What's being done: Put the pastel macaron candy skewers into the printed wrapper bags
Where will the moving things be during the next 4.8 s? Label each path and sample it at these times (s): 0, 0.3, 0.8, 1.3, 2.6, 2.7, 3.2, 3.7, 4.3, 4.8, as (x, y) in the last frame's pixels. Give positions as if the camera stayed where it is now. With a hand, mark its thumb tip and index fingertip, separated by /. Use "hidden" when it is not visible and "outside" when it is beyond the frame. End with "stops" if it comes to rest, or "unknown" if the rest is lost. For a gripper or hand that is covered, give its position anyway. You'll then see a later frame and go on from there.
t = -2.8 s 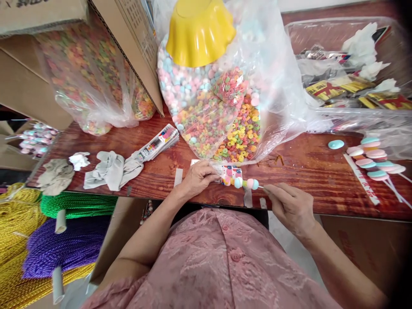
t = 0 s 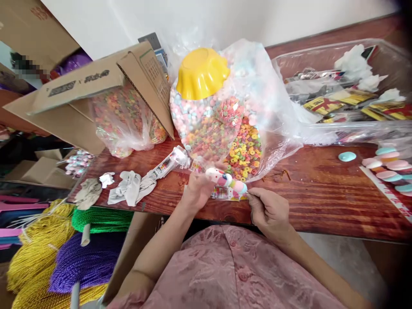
pastel macaron candy skewer: (227, 180) (217, 180) (216, 184) (223, 182) (210, 186) (211, 185) (209, 186) (207, 175) (208, 185) (202, 178)
clear printed wrapper bag: (205, 169) (197, 166) (196, 168) (200, 173) (192, 174) (193, 173) (192, 173) (201, 165) (192, 173) (195, 175)
left hand: (213, 175)/(222, 170) (192, 150)/(211, 162) (197, 155)/(208, 168) (206, 168)/(217, 174) (194, 160)/(202, 174) (193, 160)/(202, 175) (198, 162)/(203, 176) (223, 178)/(221, 184) (199, 163)/(205, 178) (211, 171)/(210, 181)
right hand: (252, 196)/(246, 196) (242, 201)/(234, 196) (242, 201)/(234, 199) (241, 192)/(241, 200) (232, 202)/(222, 200) (232, 200)/(224, 200) (224, 202)/(220, 206) (219, 196)/(222, 202) (222, 198)/(225, 208) (225, 200)/(224, 206)

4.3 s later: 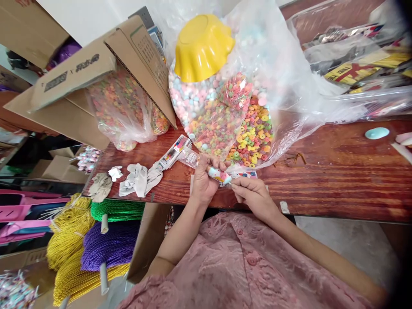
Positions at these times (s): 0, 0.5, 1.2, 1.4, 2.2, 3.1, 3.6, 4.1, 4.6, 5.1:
pastel macaron candy skewer: (216, 173) (208, 167) (214, 156) (216, 151) (246, 187) (232, 175) (224, 176) (243, 164) (238, 158) (249, 161)
clear printed wrapper bag: (198, 162) (201, 163) (211, 152) (213, 147) (246, 187) (234, 174) (223, 175) (245, 161) (241, 155) (251, 158)
gold twist tie: hidden hidden hidden hidden hidden hidden (311, 170) (232, 182) (232, 181) (237, 182)
left hand: (205, 150)/(212, 166) (219, 158)/(217, 169) (232, 167)/(242, 177) (236, 170)/(246, 179) (237, 195)/(237, 198) (218, 184)/(221, 186) (237, 185)/(234, 198) (233, 185)/(233, 195) (227, 179)/(227, 185) (237, 179)/(238, 186)

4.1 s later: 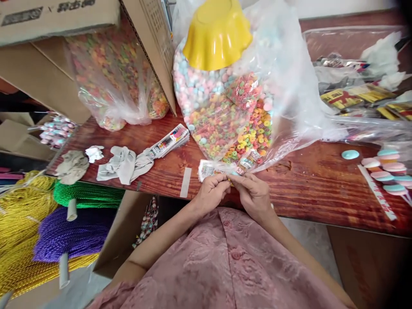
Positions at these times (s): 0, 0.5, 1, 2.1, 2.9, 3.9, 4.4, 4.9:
pastel macaron candy skewer: (243, 164) (240, 157) (250, 162) (248, 169) (250, 167) (240, 158) (249, 164) (269, 227)
clear printed wrapper bag: (246, 161) (243, 155) (254, 159) (252, 167) (253, 165) (243, 157) (253, 162) (274, 231)
gold twist tie: (230, 179) (230, 178) (235, 181) (240, 185) (238, 182) (229, 177) (232, 181) (242, 194)
left hand: (230, 182)/(229, 192) (227, 176)/(224, 182) (236, 177)/(235, 184) (229, 182)/(227, 192) (231, 180)/(229, 191) (229, 175)/(227, 185) (230, 177)/(227, 187) (242, 203)/(235, 206)
right hand: (239, 182)/(226, 177) (232, 182)/(237, 179) (242, 183)/(238, 183) (255, 187)/(253, 192) (247, 181)/(240, 180) (233, 177)/(229, 182) (231, 184)/(233, 185) unknown

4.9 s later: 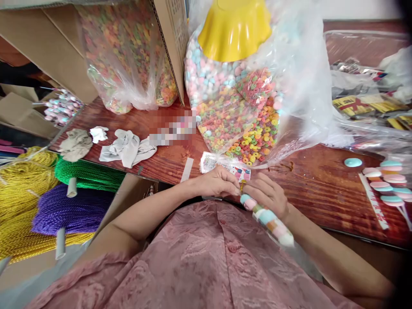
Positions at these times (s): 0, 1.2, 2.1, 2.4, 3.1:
pastel macaron candy skewer: (266, 218) (250, 190) (183, 174) (130, 213) hidden
clear printed wrapper bag: (270, 222) (251, 195) (181, 171) (127, 214) hidden
gold twist tie: (243, 185) (248, 160) (189, 185) hidden hidden
left hand: (242, 195)/(234, 197) (255, 157)/(263, 159) (185, 171)/(192, 169) (126, 224)/(129, 220) (227, 168)/(228, 173)

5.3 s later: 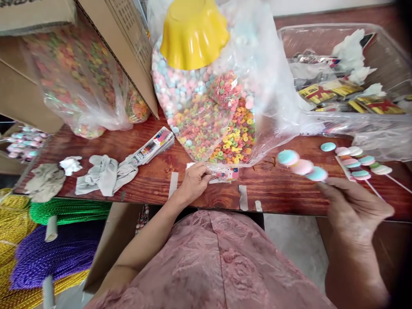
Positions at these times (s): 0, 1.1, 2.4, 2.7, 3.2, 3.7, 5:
pastel macaron candy skewer: (302, 167) (224, 157) (246, 165) (258, 182) (253, 179) (248, 182) (245, 188)
left hand: (213, 175)/(211, 180) (215, 174)/(214, 178) (217, 182)/(215, 182) (217, 181)/(214, 182) (216, 179)/(213, 181) (217, 180)/(214, 184) (219, 184)/(218, 186)
right hand: (327, 181)/(328, 173) (237, 179)/(238, 185) (257, 188)/(255, 191) (283, 200)/(280, 200) (276, 197)/(275, 198) (286, 193)/(278, 195) (290, 200)/(276, 198)

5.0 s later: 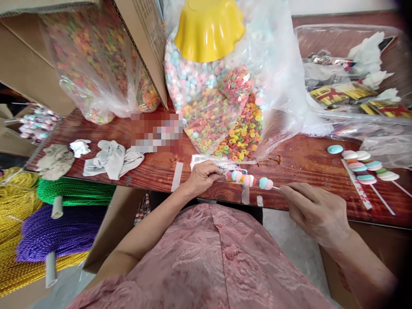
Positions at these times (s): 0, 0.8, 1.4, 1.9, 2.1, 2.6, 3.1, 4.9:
pastel macaron candy skewer: (248, 180) (255, 180) (254, 180) (250, 187) (245, 184) (243, 180) (237, 174) (230, 171)
left hand: (223, 176)/(221, 178) (223, 175)/(221, 178) (223, 176)/(222, 179) (224, 176)/(223, 179) (223, 177)/(224, 181) (225, 179)/(224, 181) (229, 176)/(228, 164) (234, 190)/(232, 171)
right hand: (292, 194)/(279, 191) (292, 195)/(284, 192) (298, 193)/(287, 191) (296, 201)/(283, 200) (291, 196)/(277, 194) (285, 189)/(273, 188) (284, 184)/(269, 183) (260, 172)/(254, 175)

